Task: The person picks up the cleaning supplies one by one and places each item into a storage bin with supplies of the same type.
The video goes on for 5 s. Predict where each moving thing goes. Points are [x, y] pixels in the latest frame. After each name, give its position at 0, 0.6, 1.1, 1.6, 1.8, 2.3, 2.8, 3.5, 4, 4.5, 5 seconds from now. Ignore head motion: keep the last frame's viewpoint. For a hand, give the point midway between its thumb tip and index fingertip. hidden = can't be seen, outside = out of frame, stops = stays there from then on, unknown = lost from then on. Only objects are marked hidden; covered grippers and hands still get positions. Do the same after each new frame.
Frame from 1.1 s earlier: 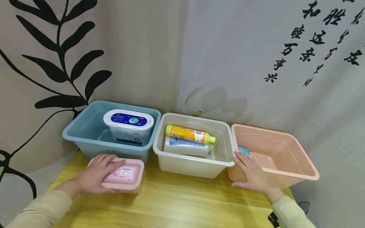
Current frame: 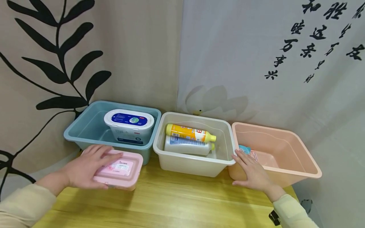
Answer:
pink lidded plastic box: [114, 168] [110, 155] [112, 146] [114, 136] [115, 134] [118, 128] [120, 126] [129, 128] stops
left hand: [114, 170] [110, 157] [111, 149] [112, 138] [113, 136] [116, 130] [120, 128] [128, 131] [129, 131] stops

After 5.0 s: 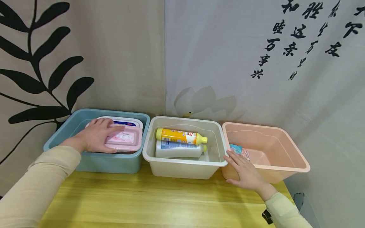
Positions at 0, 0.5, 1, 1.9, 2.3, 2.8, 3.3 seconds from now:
pink lidded plastic box: [117, 137] [116, 138] [112, 140] [117, 146] stops
left hand: [119, 139] [117, 138] [112, 140] [111, 143] [109, 140] [116, 142] unknown

